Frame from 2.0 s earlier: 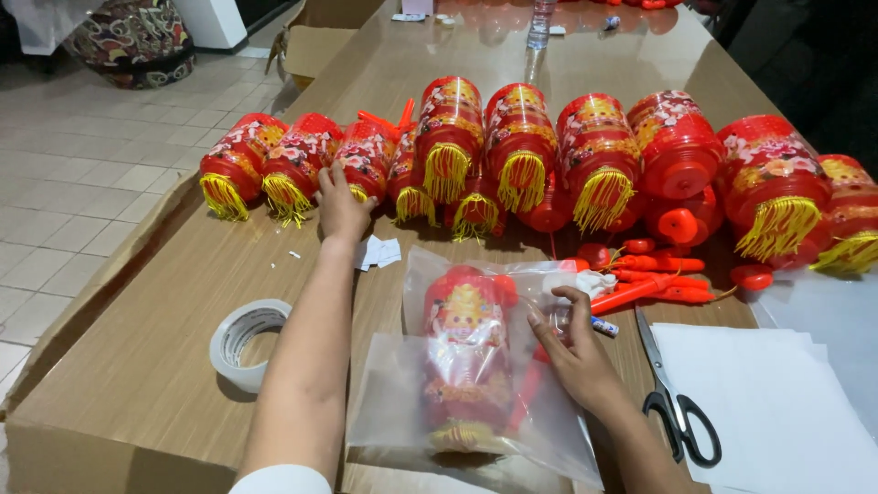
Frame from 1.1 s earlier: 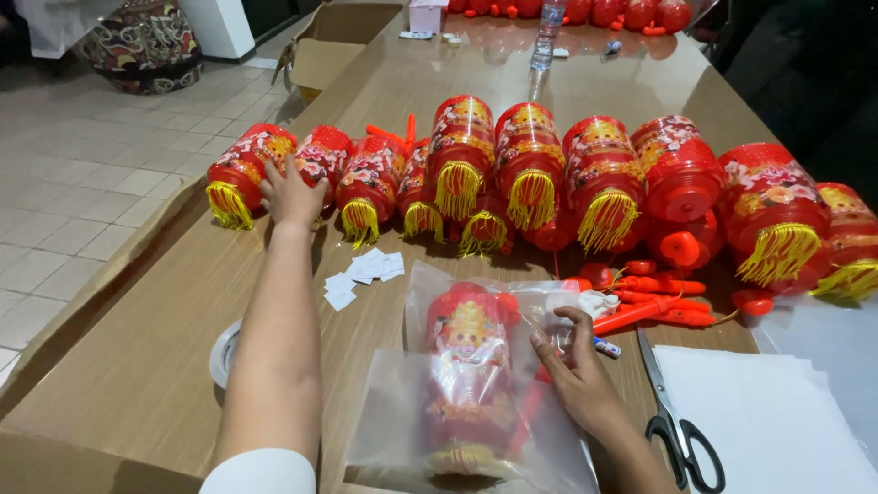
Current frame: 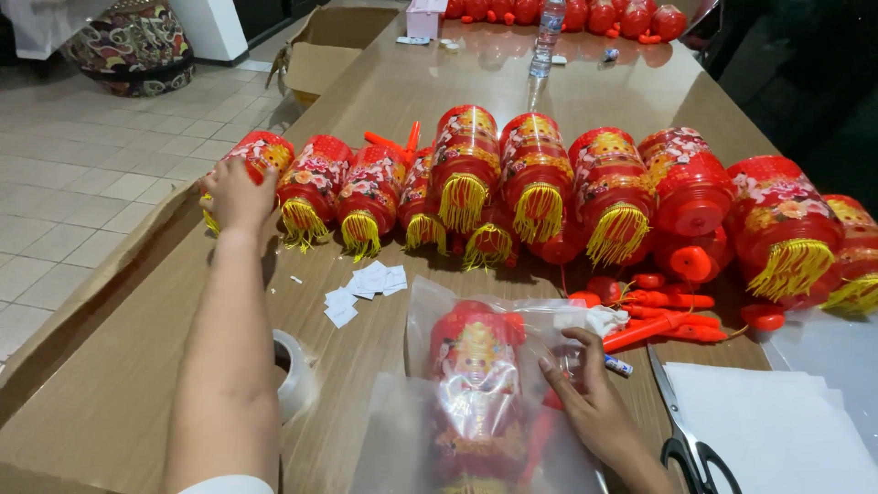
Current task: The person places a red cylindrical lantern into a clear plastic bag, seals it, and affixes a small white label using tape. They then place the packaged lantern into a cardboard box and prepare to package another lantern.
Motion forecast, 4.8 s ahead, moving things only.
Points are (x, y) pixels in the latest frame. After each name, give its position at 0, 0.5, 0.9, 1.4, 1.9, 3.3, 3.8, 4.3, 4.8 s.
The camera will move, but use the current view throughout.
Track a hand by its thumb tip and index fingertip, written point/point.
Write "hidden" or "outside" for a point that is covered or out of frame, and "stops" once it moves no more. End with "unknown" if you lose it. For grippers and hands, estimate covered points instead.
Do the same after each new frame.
left hand: (274, 167)/(240, 159) (243, 198)/(193, 181) (259, 189)/(209, 172) (263, 189)/(217, 181) (263, 187)/(206, 174) (385, 283)/(381, 274) (384, 275)/(378, 275) (376, 251)/(376, 251) (458, 287)/(462, 280)
right hand: (549, 361)/(558, 332) (546, 363)/(555, 332) (547, 362)/(554, 335) (542, 364)/(552, 334) (543, 365)/(552, 337) (576, 341)/(592, 325) (583, 340)/(599, 323) (581, 340)/(595, 324) (593, 334)/(596, 316)

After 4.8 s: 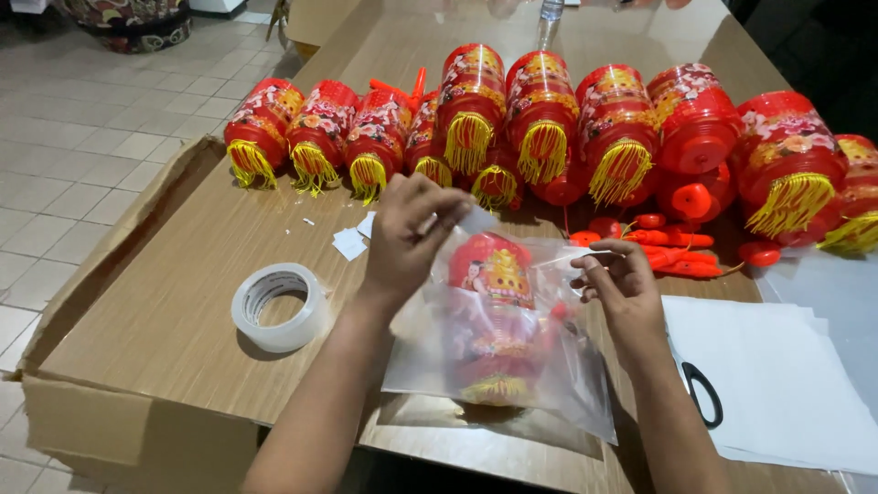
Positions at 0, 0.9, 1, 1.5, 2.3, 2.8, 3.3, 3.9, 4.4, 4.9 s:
red lantern in clear plastic bag: (492, 321) (507, 321) (509, 321) (510, 324) (501, 328) (498, 325) (491, 326) stops
small white paper label: (475, 220) (547, 284) (547, 283) (536, 302) (505, 306) (510, 312) stops
roll of clear tape: (279, 307) (279, 307) (279, 307) (279, 307) (279, 307) (279, 307) (279, 303) (320, 328) (322, 342) (332, 334)
left hand: (465, 210)/(469, 205) (502, 294)/(509, 273) (512, 326)/(521, 304) (504, 359)/(509, 342) (497, 364)/(499, 343) (477, 360)/(482, 334) (317, 319)/(309, 303) (321, 369)/(305, 342) (292, 351)/(268, 311) (334, 318)/(337, 298)
right hand: (592, 262)/(595, 246) (561, 282)/(568, 256) (563, 288)/(571, 257) (549, 293)/(554, 271) (515, 321)/(512, 304) (561, 330)/(555, 313) (594, 390)/(590, 376) (378, 461)/(369, 412) (314, 392)/(313, 382) (338, 373)/(340, 366)

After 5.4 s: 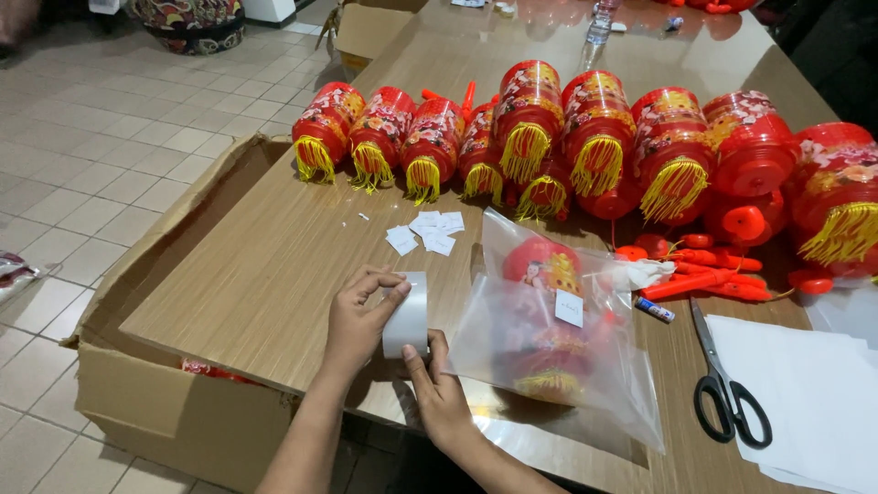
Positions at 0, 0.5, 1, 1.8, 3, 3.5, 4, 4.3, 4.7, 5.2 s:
left hand: (406, 287)/(405, 289) (383, 259)/(389, 289) (400, 280)/(404, 275) (394, 262)/(400, 253) (403, 269)/(407, 267) (406, 273)/(409, 273) (397, 260)/(411, 258) (401, 255)/(415, 257) (372, 242)/(415, 254) (369, 246)/(413, 255)
right hand: (409, 348)/(406, 340) (400, 357)/(399, 354) (409, 351)/(406, 347) (408, 353)/(406, 347) (407, 353)/(405, 349) (409, 375)/(424, 332) outside/(557, 489) (713, 413)/(708, 403) (724, 416)/(730, 398) (724, 411)/(746, 401)

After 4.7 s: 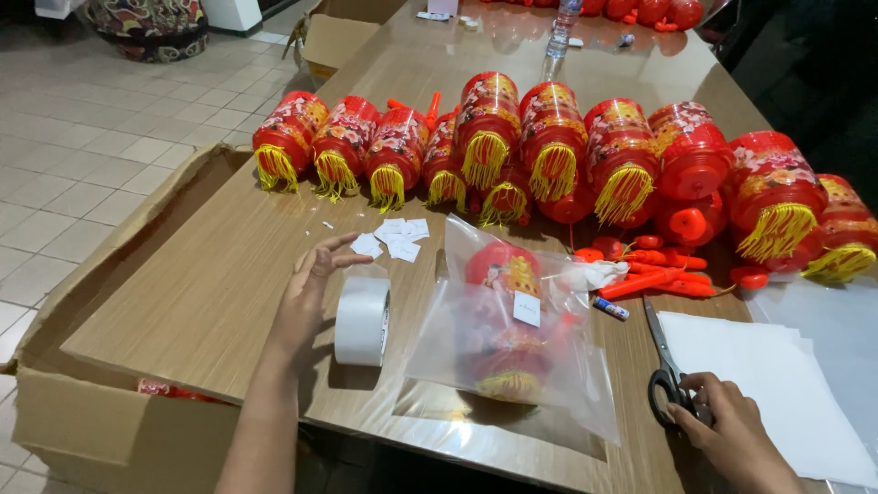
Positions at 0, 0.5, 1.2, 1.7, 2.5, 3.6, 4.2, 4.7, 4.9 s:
roll of clear tape: (362, 321) (363, 318) (361, 316) (359, 318) (355, 317) (360, 317) (311, 276) (300, 276) (300, 280)
black-handled scissors: (669, 373) (669, 370) (744, 341) (552, 284) (446, 270) (444, 251) (637, 303) (710, 380) (697, 376)
left hand: (324, 247)/(371, 259) (321, 251)/(370, 260) (321, 249)/(371, 259) (307, 241)/(369, 259) (303, 228)/(371, 255) (355, 306)/(287, 245) (330, 299)/(280, 235) (327, 303)/(315, 240) (378, 292)/(349, 238)
right hand: (675, 407)/(680, 389) (674, 402)/(694, 391) (715, 402)/(748, 357) (555, 338)/(564, 283) (469, 304)/(458, 256) (462, 279)/(459, 239) (637, 324)/(652, 303) (715, 405)/(727, 392) (701, 400)/(712, 383)

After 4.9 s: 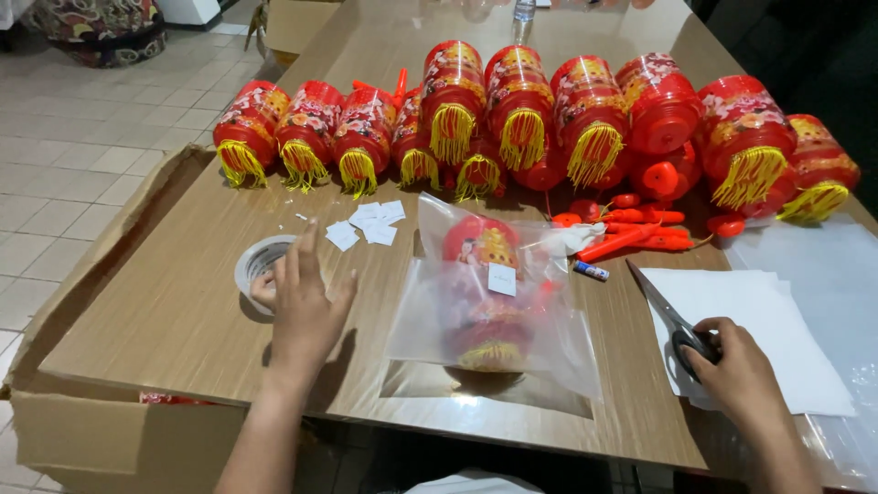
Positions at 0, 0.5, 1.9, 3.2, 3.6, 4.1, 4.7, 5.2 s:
roll of clear tape: (274, 273) (294, 257) stops
black-handled scissors: (680, 327) (671, 328) (662, 304) stops
left hand: (354, 277)/(318, 225) (405, 268)/(474, 240) (480, 287)/(509, 228) (469, 287)/(491, 229) (475, 289)/(494, 231) (482, 285)/(495, 229) stops
right hand: (687, 350)/(697, 333) (671, 339)/(682, 323) (508, 269)/(512, 243) (500, 293)/(500, 258) (496, 293)/(495, 257) (498, 291)/(498, 256) (498, 284)/(497, 257) (499, 256)/(515, 238)

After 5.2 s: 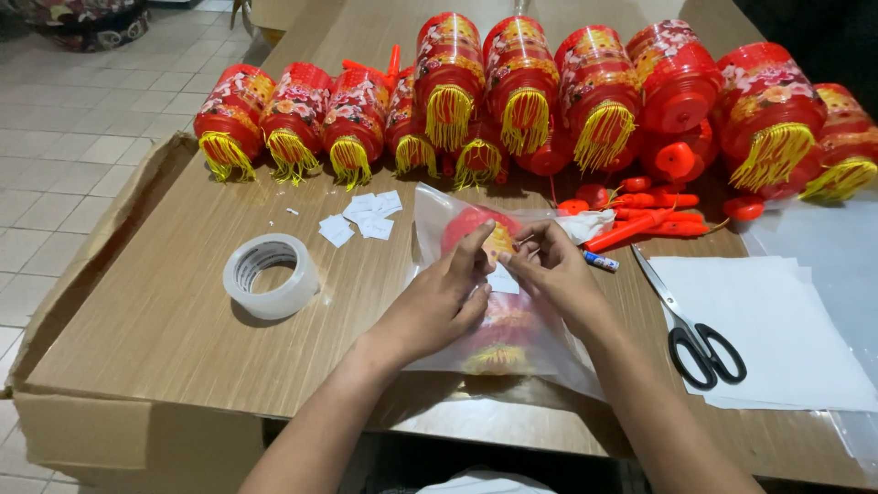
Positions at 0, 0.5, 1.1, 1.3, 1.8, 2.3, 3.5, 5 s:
red lantern in clear plastic bag: (494, 296) (489, 297) (497, 279) (567, 278) outside outside hidden hidden
small white paper label: (503, 279) (503, 280) (505, 293) (580, 287) outside outside hidden hidden
black-handled scissors: (686, 322) (686, 322) (686, 322) (686, 322) (686, 322) (686, 322) (704, 369) (511, 243)
left hand: (481, 293)/(493, 225) (428, 282)/(403, 223) (435, 345)/(414, 293) (497, 336)/(479, 289) (671, 386)/(671, 325) (767, 475)/(761, 417) (476, 232)/(473, 215) (444, 207)/(443, 191)
right hand: (500, 257)/(517, 236) (594, 286)/(600, 279) (599, 314)/(581, 294) (678, 326)/(664, 291) outside outside (685, 338)/(704, 333) (518, 205)/(527, 206)

